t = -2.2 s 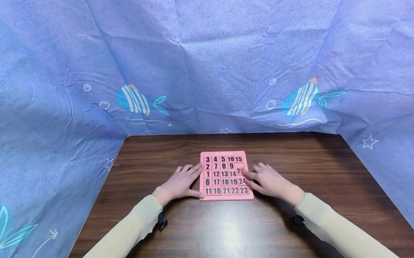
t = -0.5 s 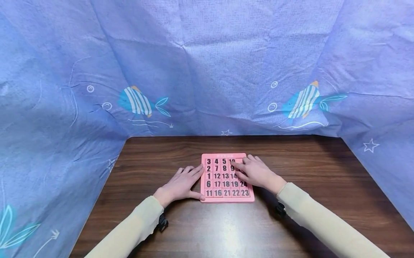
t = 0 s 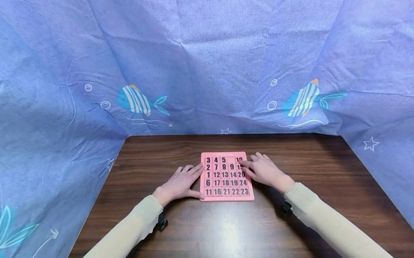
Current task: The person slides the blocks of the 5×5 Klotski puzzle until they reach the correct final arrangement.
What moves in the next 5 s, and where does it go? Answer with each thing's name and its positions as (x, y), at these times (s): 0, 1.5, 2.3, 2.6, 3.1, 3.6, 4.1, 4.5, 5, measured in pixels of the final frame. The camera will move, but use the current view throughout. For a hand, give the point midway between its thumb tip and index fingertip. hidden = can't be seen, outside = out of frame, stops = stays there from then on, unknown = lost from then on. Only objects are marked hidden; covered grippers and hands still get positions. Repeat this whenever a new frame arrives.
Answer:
right hand: (241, 167) (219, 166) (223, 164) (212, 166) (221, 166) (211, 173) (211, 168) (214, 180) (214, 173)

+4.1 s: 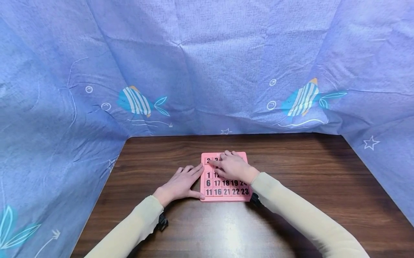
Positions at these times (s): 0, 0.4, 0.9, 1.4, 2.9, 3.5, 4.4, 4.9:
pink number 6 tile: (208, 183) (208, 183) (208, 183) (208, 183) (208, 175) stops
pink number 16 tile: (218, 192) (218, 192) (218, 192) (218, 192) (217, 192) (210, 192) stops
pink number 21 tile: (227, 192) (227, 192) (227, 192) hidden hidden hidden (218, 192) (218, 192)
right hand: (212, 168) (214, 180) (214, 174) (214, 187) (221, 197) (214, 200) (222, 201) (239, 196)

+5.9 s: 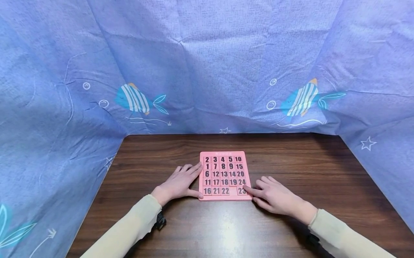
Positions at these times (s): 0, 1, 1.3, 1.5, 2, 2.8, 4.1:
pink number 24 tile: (242, 182) (243, 190) stops
right hand: (249, 195) (246, 196) (245, 188) (244, 179) (246, 188) (242, 182) (232, 170)

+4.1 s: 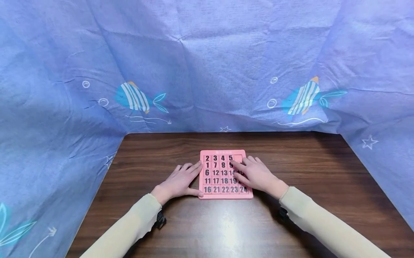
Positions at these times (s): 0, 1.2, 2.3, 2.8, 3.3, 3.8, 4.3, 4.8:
right hand: (233, 169) (223, 165) (220, 163) (212, 164) (212, 165) (210, 173) (209, 166) (208, 175)

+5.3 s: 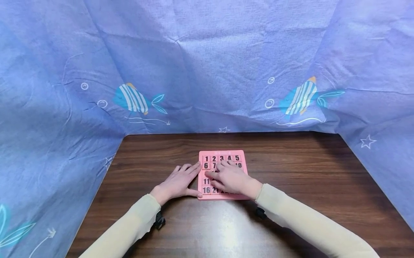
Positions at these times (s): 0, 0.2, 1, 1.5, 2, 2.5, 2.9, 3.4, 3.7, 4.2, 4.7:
pink number 16 tile: (206, 191) (206, 191) (206, 191) (206, 187) (206, 182) stops
pink number 21 tile: (215, 191) (215, 191) (215, 191) hidden hidden hidden (215, 190) (208, 189) stops
right hand: (208, 179) (210, 186) (210, 185) (211, 194) (211, 187) (211, 189) (219, 196) (212, 197) (221, 198) (219, 202) (232, 198)

